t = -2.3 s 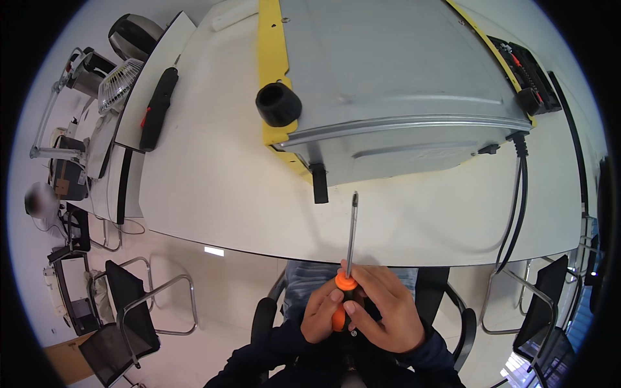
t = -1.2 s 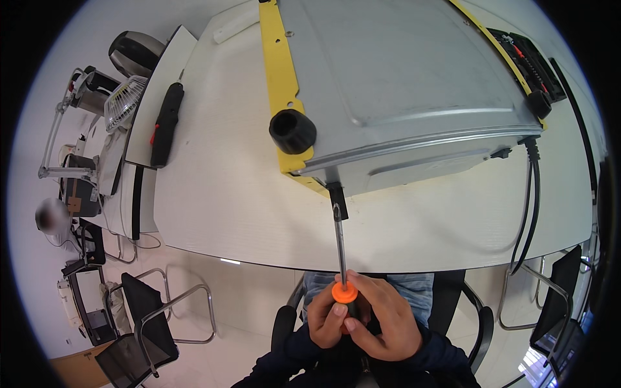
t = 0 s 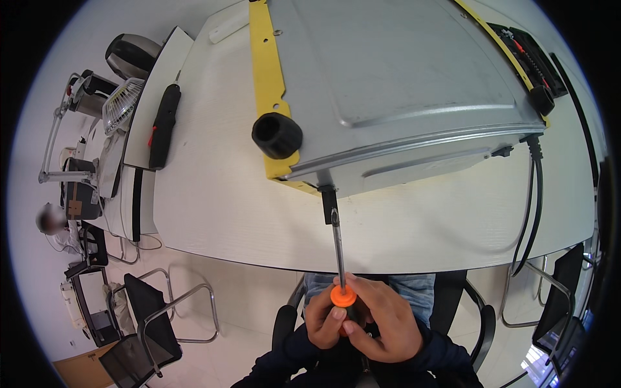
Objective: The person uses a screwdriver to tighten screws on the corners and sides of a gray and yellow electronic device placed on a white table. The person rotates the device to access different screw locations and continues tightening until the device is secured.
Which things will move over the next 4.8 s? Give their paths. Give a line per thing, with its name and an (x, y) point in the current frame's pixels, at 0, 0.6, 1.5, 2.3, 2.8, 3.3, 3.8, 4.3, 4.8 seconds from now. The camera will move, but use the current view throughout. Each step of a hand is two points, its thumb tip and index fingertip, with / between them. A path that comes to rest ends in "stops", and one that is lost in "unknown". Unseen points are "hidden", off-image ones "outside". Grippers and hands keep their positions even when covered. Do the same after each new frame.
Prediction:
orange and black screwdriver: (342, 279) (344, 280) (372, 317) (426, 286) (484, 256) (451, 258) (460, 272) (498, 273) (512, 264)
yellow and gray toaster oven: (388, 81) (388, 81) (388, 81) (388, 81) (385, 70) (383, 66) (383, 76) (393, 81) (414, 83)
left hand: (339, 310)/(358, 286) (342, 308)/(359, 286) (369, 328)/(370, 304) (328, 317)/(328, 274) outside (275, 5)/(269, 2) (254, 27)/(246, 25) (254, 87)/(245, 76) (295, 144)/(280, 121)
right hand: (350, 323)/(351, 276) (351, 321)/(353, 275) (380, 335)/(373, 303) (396, 315)/(397, 285) (431, 291)/(441, 271) (403, 304)/(411, 285) (408, 316)/(419, 293) (443, 307)/(455, 288) (462, 297)/(474, 280)

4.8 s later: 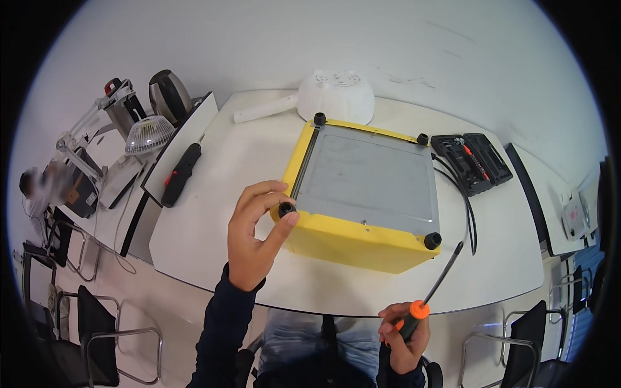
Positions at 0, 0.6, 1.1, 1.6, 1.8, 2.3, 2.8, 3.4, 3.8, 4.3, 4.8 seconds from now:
orange and black screwdriver: (426, 300) (463, 250) (475, 262) (480, 294) (478, 286) (497, 275) (412, 354) (482, 341) (529, 251) (516, 236) (523, 233)
yellow and gray toaster oven: (361, 192) (365, 191) (364, 201) (364, 219) (355, 216) (360, 224) stops
left hand: (294, 215)/(290, 203) (311, 260)/(286, 209) (309, 277)/(276, 217) (311, 310)/(272, 251) (311, 310)/(272, 253) (331, 312)/(299, 263) (359, 372)/(364, 344) (364, 373)/(386, 353) (325, 354)/(335, 338) (335, 312)/(334, 306) (337, 303)/(334, 297)
right hand: (389, 324)/(397, 312) (430, 267)/(441, 241) (433, 285)/(446, 252) (433, 307)/(451, 279) (436, 298)/(456, 275) (462, 288)/(481, 266) (412, 367)/(418, 340) (552, 347)/(552, 322) unknown

